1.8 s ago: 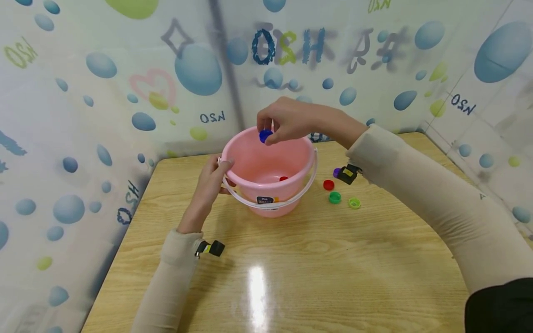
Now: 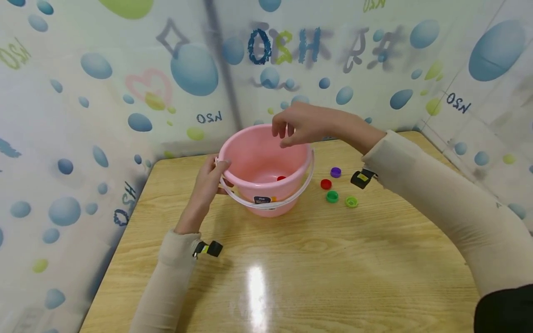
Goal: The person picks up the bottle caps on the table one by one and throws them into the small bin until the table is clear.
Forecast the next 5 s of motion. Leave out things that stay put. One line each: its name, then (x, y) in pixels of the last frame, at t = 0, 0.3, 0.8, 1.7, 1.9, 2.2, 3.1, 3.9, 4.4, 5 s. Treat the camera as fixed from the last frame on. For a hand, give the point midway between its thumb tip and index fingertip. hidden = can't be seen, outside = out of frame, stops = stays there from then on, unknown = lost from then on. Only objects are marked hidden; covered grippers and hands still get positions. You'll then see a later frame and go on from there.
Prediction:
right hand: (273, 143) (283, 141) (299, 141) (321, 163) (323, 167) (329, 178) (341, 185) (345, 187) (343, 192) (345, 195)

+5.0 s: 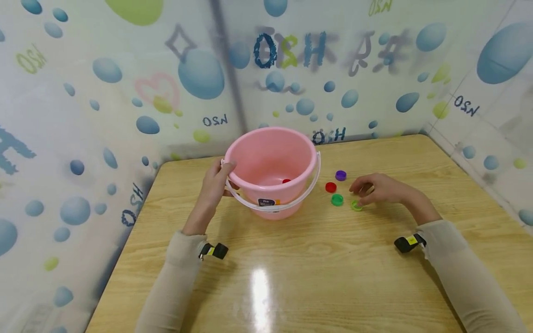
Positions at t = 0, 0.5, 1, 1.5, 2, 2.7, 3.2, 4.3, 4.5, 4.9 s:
lime green bottle cap: (356, 205) (356, 205) (356, 205) (355, 205) (355, 204) (356, 202) (358, 198) (360, 189) (359, 187) (359, 182)
right hand: (350, 198) (348, 204) (349, 207) (350, 207) (350, 207) (351, 204) (352, 201) (353, 190) (353, 188) (352, 184)

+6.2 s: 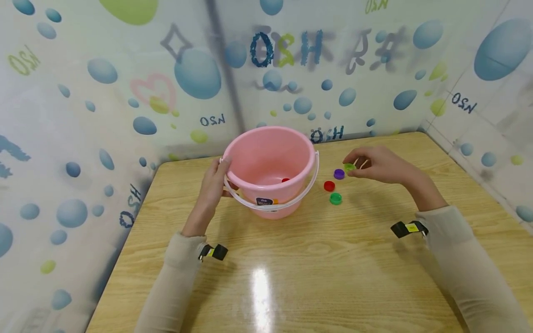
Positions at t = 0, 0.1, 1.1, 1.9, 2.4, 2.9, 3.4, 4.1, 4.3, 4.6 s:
lime green bottle cap: (350, 168) (348, 166) (343, 148) (332, 139) (318, 135) (303, 135) (288, 137) (275, 137) (272, 136) (270, 135)
right hand: (342, 170) (341, 168) (336, 151) (326, 142) (311, 138) (296, 136) (281, 140) (268, 140) (265, 140) (263, 139)

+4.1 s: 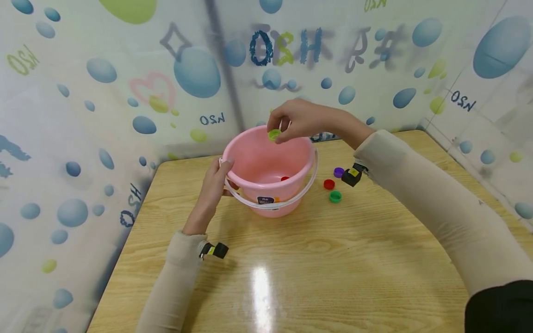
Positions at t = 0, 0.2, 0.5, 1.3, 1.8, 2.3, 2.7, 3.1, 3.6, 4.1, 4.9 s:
lime green bottle cap: (275, 135) (272, 134) (269, 133) (265, 134) (264, 135) (264, 136) (274, 180) hidden hidden hidden hidden
right hand: (268, 138) (265, 138) (262, 137) (259, 137) (258, 139) (258, 140) (259, 139) (260, 140) (270, 144) (290, 143) (324, 156)

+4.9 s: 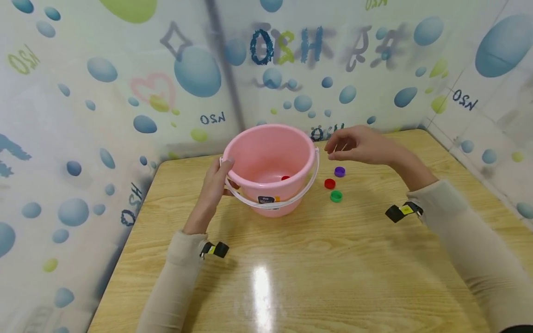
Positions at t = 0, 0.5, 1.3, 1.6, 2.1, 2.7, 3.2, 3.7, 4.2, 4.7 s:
right hand: (324, 156) (331, 175) (331, 185) (332, 186) (332, 192) (331, 195) stops

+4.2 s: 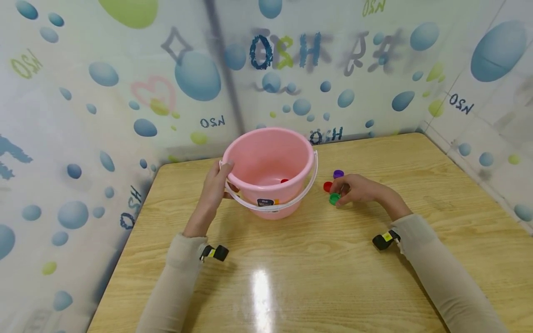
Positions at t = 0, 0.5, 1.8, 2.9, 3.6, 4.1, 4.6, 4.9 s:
dark green bottle cap: (334, 199) (335, 199) (335, 197) (337, 193) (341, 187) (342, 184) (344, 182) (344, 179)
right hand: (329, 200) (330, 201) (330, 199) (332, 194) (335, 188) (336, 186) (338, 182) (339, 180)

